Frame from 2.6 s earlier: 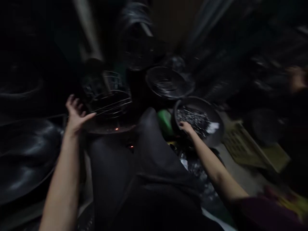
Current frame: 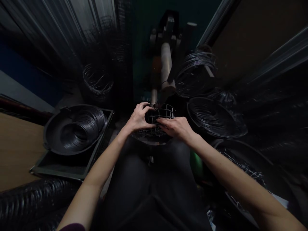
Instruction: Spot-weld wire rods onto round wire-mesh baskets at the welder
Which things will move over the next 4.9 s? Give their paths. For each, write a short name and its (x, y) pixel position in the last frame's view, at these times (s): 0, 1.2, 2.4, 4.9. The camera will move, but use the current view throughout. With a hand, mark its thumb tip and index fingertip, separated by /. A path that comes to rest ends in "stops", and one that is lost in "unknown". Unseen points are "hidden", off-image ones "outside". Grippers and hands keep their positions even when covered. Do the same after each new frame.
round wire basket: (154, 123) (154, 115) (157, 124) (109, 183)
round wire-grid basket form: (155, 121) (154, 112) (158, 123) (127, 155)
left hand: (154, 126)/(154, 111) (143, 120)/(134, 101) (153, 128)/(154, 114) (93, 178)/(100, 173)
right hand: (160, 124)/(157, 120) (194, 119)/(180, 134) (162, 126)/(157, 120) unknown

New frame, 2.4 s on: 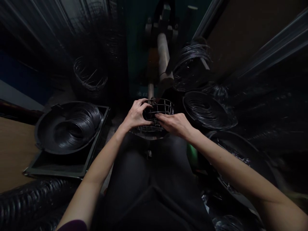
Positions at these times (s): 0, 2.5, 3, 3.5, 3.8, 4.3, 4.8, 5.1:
round wire basket: (155, 118) (110, 177) outside hidden hidden hidden hidden hidden
round wire-grid basket form: (155, 117) (127, 149) (127, 149) (155, 163) (160, 157) (155, 154) (159, 158) (159, 158)
wire hoop with cross wires: hidden hidden hidden hidden hidden hidden (192, 117) (167, 148)
left hand: (151, 122)/(152, 108) (93, 173)/(100, 169) outside (126, 157)/(126, 149) (145, 145)/(145, 144) (142, 141)/(144, 141) (151, 135)/(149, 118) (141, 138)/(143, 130)

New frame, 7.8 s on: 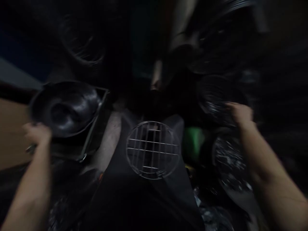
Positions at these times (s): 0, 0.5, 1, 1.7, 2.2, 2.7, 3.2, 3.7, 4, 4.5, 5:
round wire-grid basket form: (153, 150) (153, 150) (154, 150) (155, 144) (158, 145) (160, 144) (156, 148) (155, 149) (155, 148) (157, 147) (158, 146)
wire hoop with cross wires: (153, 150) (153, 150) (154, 149) (155, 143) (159, 144) (161, 143) (156, 147) (155, 148) (155, 147) (158, 146) (159, 145)
plain wire ring: (61, 115) (39, 115) (154, 148) (155, 144) (156, 146) (158, 144) (155, 147) (154, 148) (155, 148) stops

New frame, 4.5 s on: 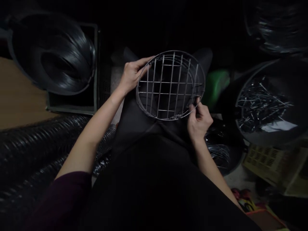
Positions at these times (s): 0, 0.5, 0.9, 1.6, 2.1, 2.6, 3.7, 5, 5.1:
round wire-grid basket form: (170, 86) (171, 85) (168, 84) (211, 62) (229, 43) (223, 46) (186, 26) outside outside
wire hoop with cross wires: (171, 85) (172, 84) (168, 84) (211, 64) (230, 43) (223, 45) (186, 26) outside outside
plain wire ring: (168, 88) (168, 87) (164, 87) (162, 69) (176, 57) (174, 59) (175, 44) outside outside
smaller wire ring: (169, 87) (169, 86) (164, 87) (160, 73) (176, 57) (173, 59) (175, 43) outside outside
left hand: (151, 65)/(154, 58) (151, 66)/(155, 59) (152, 63)/(149, 57) (163, 46)/(161, 13) (159, 75)/(177, 19) (156, 77)/(170, 16) (158, 65)/(166, 17) (159, 24)/outside (162, 21)/outside
right hand: (192, 106)/(193, 97) (167, 123)/(192, 102) (163, 119)/(192, 100) (249, 77)/(248, 73) (269, 83)/(267, 81) (271, 87)/(268, 86) (171, 61)/(162, 54) (182, 5)/outside (185, 4)/outside

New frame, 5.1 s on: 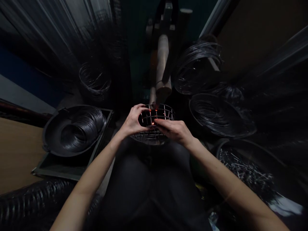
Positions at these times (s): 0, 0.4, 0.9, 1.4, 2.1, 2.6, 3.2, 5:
round wire-grid basket form: (155, 123) (154, 119) (152, 112) (151, 110) (155, 127) (156, 126) (155, 125) (148, 104)
wire hoop with cross wires: (155, 123) (154, 121) (152, 115) (151, 114) (155, 127) (156, 126) (155, 125) (147, 105)
plain wire ring: (155, 123) (154, 119) (152, 112) (151, 110) (155, 127) (156, 126) (155, 125) (148, 104)
smaller wire ring: (155, 123) (154, 119) (152, 112) (151, 110) (155, 127) (156, 126) (155, 125) (148, 104)
left hand: (150, 128)/(149, 110) (151, 123)/(147, 99) (152, 115)/(146, 89) (138, 122)/(125, 103) (150, 135)/(150, 119) (151, 132)/(151, 116) (150, 128)/(150, 112) (132, 136)/(127, 125)
right hand: (159, 128)/(155, 122) (164, 118)/(167, 120) (163, 108)/(167, 110) (184, 162)/(180, 162) (158, 135)/(155, 125) (164, 132)/(156, 124) (163, 128)/(154, 122) (234, 162)/(235, 162)

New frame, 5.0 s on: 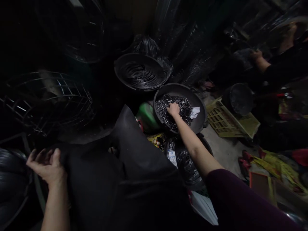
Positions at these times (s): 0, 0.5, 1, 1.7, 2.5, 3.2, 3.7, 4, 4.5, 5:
round wire-grid basket form: (51, 103) (57, 107) (73, 133) (84, 127) (75, 122) (65, 112) (57, 103) (66, 127) (80, 125) (78, 124)
wire hoop with cross wires: (51, 105) (57, 110) (73, 133) (84, 127) (76, 124) (68, 115) (57, 107) (69, 129) (80, 125) (77, 124)
plain wire ring: (51, 103) (57, 107) (73, 133) (84, 127) (75, 122) (65, 112) (57, 103) (66, 127) (80, 125) (78, 124)
smaller wire ring: (51, 103) (57, 107) (73, 133) (84, 127) (75, 122) (65, 112) (57, 103) (66, 127) (80, 125) (78, 124)
short wire rod: hidden hidden (130, 106) (71, 126) (55, 118) hidden hidden hidden hidden hidden
left hand: (64, 153)/(36, 149) (57, 136)/(3, 113) (62, 155)/(9, 138) (74, 144)/(55, 127) (62, 137)/(39, 117) (44, 116)/(8, 91) (41, 132)/outside (44, 147)/outside (67, 141)/(50, 126) (64, 136)/(45, 120)
right hand: (167, 107)/(168, 106) (160, 104)/(162, 106) (135, 110)/(134, 103) (83, 136)/(76, 134) (68, 126)/(62, 123) (57, 102)/(61, 100) (131, 135)/(129, 136) (99, 138)/(98, 127) (78, 136)/(72, 132) (71, 130)/(72, 129)

